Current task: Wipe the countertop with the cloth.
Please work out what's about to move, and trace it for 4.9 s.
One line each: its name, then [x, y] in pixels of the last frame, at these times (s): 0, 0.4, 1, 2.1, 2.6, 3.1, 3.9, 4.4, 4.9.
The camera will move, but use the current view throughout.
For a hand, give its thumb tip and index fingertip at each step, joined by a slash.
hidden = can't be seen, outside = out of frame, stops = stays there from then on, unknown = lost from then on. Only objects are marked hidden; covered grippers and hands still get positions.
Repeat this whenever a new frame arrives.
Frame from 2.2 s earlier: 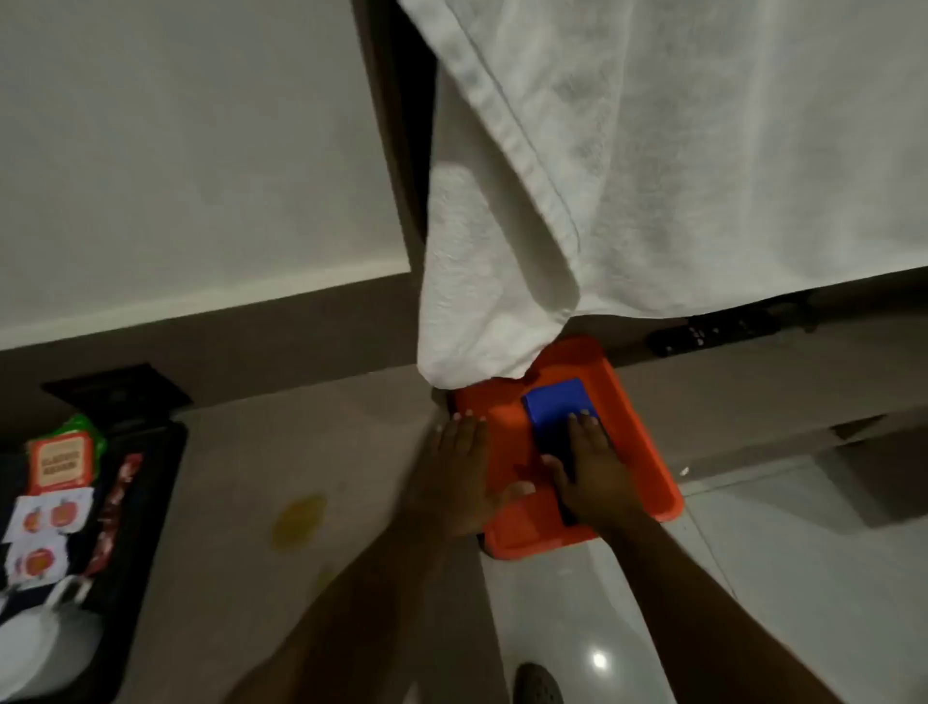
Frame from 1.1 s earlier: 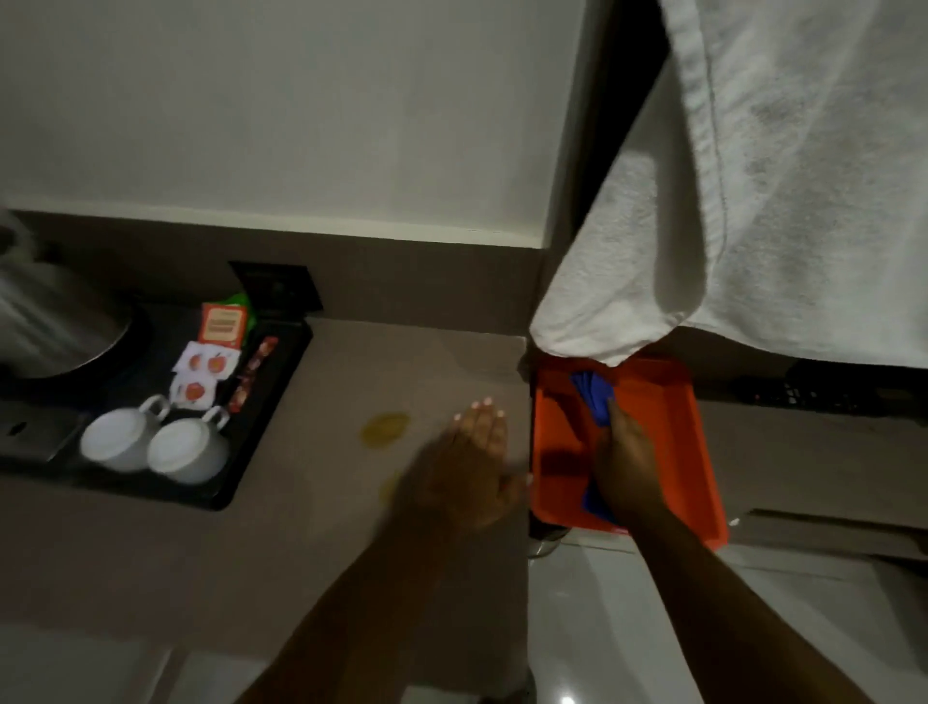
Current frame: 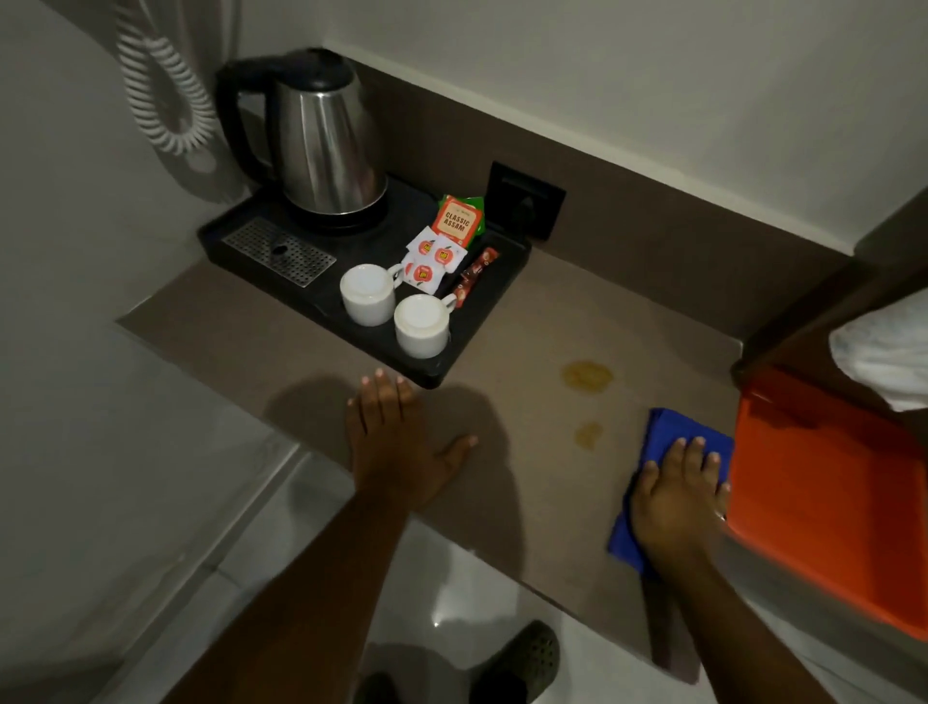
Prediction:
blue folded cloth: [670, 491] [642, 532] [677, 483] [638, 474] [632, 450] [559, 423] [619, 458] [594, 536] [499, 465]
left hand: [473, 439]/[398, 385] [464, 422]/[374, 374] [449, 412]/[361, 361] [418, 396]/[340, 351] [418, 396]/[344, 358] stops
right hand: [651, 464]/[684, 444] [624, 509]/[633, 463] [657, 463]/[665, 426] [619, 456]/[639, 422] [612, 430]/[625, 395] [538, 408]/[546, 370] [599, 440]/[618, 403] [573, 528]/[584, 470] [462, 445]/[492, 404]

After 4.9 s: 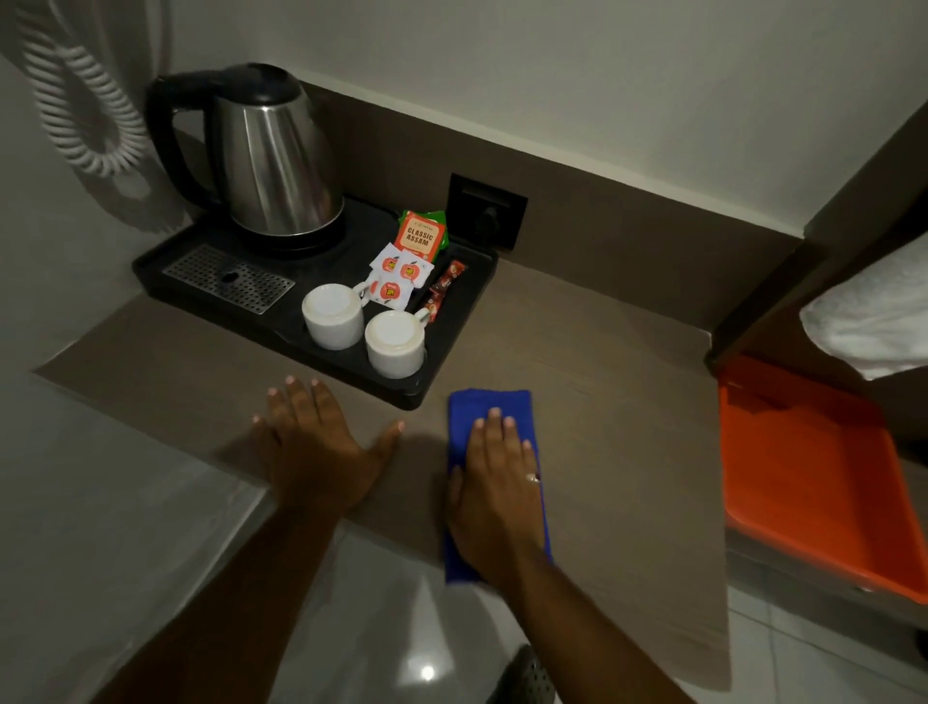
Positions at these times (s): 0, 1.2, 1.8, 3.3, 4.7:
blue folded cloth: [494, 482] [657, 410] [604, 375] [654, 493] [581, 501]
left hand: [398, 424]/[314, 392] [397, 426]/[314, 391] [397, 425]/[313, 390] [392, 418]/[314, 385] [412, 464]/[374, 435]
right hand: [453, 465]/[479, 417] [631, 395]/[655, 368] [585, 362]/[596, 333] [628, 476]/[657, 445] [577, 477]/[584, 437]

